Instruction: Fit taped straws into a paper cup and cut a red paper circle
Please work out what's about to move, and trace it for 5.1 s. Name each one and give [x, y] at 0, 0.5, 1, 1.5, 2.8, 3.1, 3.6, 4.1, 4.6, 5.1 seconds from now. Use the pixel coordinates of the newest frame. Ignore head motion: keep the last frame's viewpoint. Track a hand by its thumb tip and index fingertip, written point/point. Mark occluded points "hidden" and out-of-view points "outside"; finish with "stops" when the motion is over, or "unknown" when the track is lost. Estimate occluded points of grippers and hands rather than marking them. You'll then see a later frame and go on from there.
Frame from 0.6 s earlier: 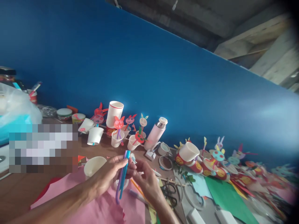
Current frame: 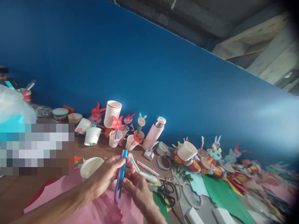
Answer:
bundle of blue and purple straws: [121, 175] [117, 167] [104, 149] [104, 150] [74, 145] [85, 148] [91, 142] [96, 141] [100, 148] [110, 163]
roll of clear tape: [117, 185] [117, 185] [117, 185] [117, 185] [117, 185] [117, 185] [117, 185] [117, 185] [117, 185] [128, 169]
left hand: [128, 159]/[129, 160] [124, 154]/[125, 153] [111, 138]/[112, 137] [110, 139]/[113, 139] [80, 131]/[92, 130] [92, 135]/[102, 136] [98, 133]/[107, 133] [103, 133]/[109, 138] [110, 140]/[115, 146] [121, 151]/[125, 158]
right hand: [121, 179]/[120, 181] [135, 169]/[133, 176] [164, 158]/[162, 163] [159, 161]/[157, 164] [142, 186]/[140, 190] [122, 208]/[123, 209] [132, 190]/[127, 192] [128, 185]/[126, 188] [124, 188]/[119, 169] [133, 171]/[132, 156]

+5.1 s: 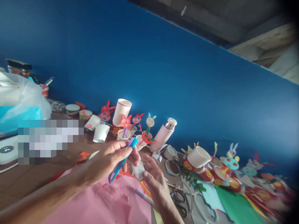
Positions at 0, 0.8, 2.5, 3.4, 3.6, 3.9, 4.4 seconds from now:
bundle of blue and purple straws: [123, 159] [124, 174] [125, 180] [122, 181] [123, 181] [124, 181] [125, 176]
roll of clear tape: [138, 169] [144, 164] [142, 163] stops
left hand: [135, 148]/[138, 155] [143, 156]/[141, 163] [140, 164]/[128, 171] [140, 164]/[130, 170] unknown
right hand: [145, 171]/[142, 156] [152, 171]/[153, 153] [143, 173]/[152, 153] [141, 171]/[145, 158] [147, 168]/[147, 159] [147, 165]/[148, 159] [150, 173]/[146, 167]

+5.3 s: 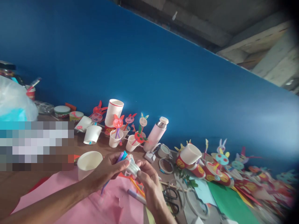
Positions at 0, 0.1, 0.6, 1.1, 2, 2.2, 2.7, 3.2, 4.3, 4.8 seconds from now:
bundle of blue and purple straws: [115, 168] [116, 167] [118, 166] [118, 166] [119, 166] [120, 165] [119, 166] [119, 167] [118, 161] [118, 164]
roll of clear tape: [133, 167] [133, 167] [133, 171] [133, 171] [133, 172] [134, 173] [133, 172] [134, 173] [133, 163] [130, 159]
left hand: [131, 159]/[130, 164] [132, 161]/[130, 165] [135, 165]/[130, 170] [133, 163]/[131, 166] [133, 166]/[129, 171] [135, 166]/[130, 170] [132, 166]/[127, 170] [133, 166]/[128, 171] [129, 158]/[129, 163] [128, 167]/[129, 158]
right hand: [138, 172]/[136, 171] [138, 172]/[136, 171] [139, 176]/[138, 176] [140, 177]/[137, 175] [140, 174]/[137, 176] [141, 176]/[137, 178] [140, 179]/[137, 178] [140, 176]/[136, 176] [141, 168]/[141, 164] [140, 164]/[136, 163]

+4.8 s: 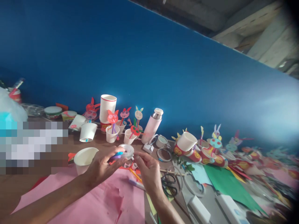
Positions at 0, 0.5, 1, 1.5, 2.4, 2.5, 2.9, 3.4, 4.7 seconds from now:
bundle of blue and purple straws: [114, 157] [118, 161] [115, 158] [119, 163] [114, 171] [113, 171] [113, 174] [112, 178] [120, 169]
roll of clear tape: [126, 152] [127, 154] [128, 155] [128, 154] [131, 158] [130, 158] [128, 157] [129, 159] [135, 170]
left hand: [124, 159]/[124, 151] [128, 163]/[128, 157] [128, 159]/[127, 154] [130, 163]/[128, 156] [127, 152]/[121, 160] [126, 151]/[121, 160] [125, 149]/[120, 162] [124, 149]/[119, 166] [135, 172]/[125, 175]
right hand: [136, 155]/[132, 155] [138, 158]/[133, 159] [139, 158]/[135, 161] [138, 157]/[133, 158] [141, 159]/[140, 162] [141, 160]/[141, 162] [143, 153]/[142, 158] [138, 158]/[136, 152] [135, 160]/[132, 162]

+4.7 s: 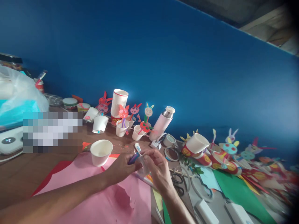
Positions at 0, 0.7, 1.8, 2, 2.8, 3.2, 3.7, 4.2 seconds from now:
bundle of blue and purple straws: [130, 162] [129, 172] [128, 171] [127, 171] [126, 177] [127, 176] [128, 174] [133, 168]
roll of clear tape: [145, 166] [155, 165] hidden hidden hidden hidden hidden hidden
left hand: [144, 167]/[135, 168] [143, 160]/[139, 162] [145, 155]/[141, 162] [144, 154]/[140, 163] [144, 162]/[140, 166] [144, 163]/[143, 167] [146, 166]/[145, 168] [145, 164]/[151, 162]
right hand: [145, 156]/[142, 157] [161, 147]/[159, 150] [145, 156]/[143, 157] [146, 155]/[142, 157] [145, 157]/[140, 155] [145, 160]/[141, 151] [145, 159]/[143, 152] [144, 159]/[142, 155]

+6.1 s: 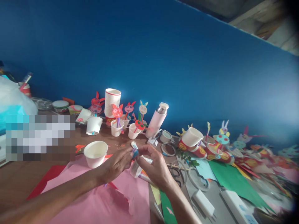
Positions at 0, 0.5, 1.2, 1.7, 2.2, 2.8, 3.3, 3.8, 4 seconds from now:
bundle of blue and purple straws: [123, 167] [120, 171] [116, 177] [111, 187] [109, 188] [127, 166] [130, 163] [124, 154] [124, 153]
roll of clear tape: [136, 169] [137, 170] [137, 179] [136, 190] [136, 193] [143, 177] [142, 176] [137, 155] [138, 155]
left hand: [137, 152]/[136, 158] [137, 153]/[133, 165] [134, 169]/[128, 178] [130, 180]/[121, 190] [132, 178]/[124, 200] [139, 166]/[146, 159] [138, 161]/[140, 166] [135, 148]/[135, 153] [135, 149]/[136, 150]
right hand: [138, 157]/[136, 154] [139, 160]/[136, 153] [137, 173]/[131, 164] [137, 181]/[128, 177] [136, 184]/[127, 184] [142, 164]/[138, 163] [143, 160]/[143, 149] [136, 159]/[139, 156] [137, 158]/[138, 155]

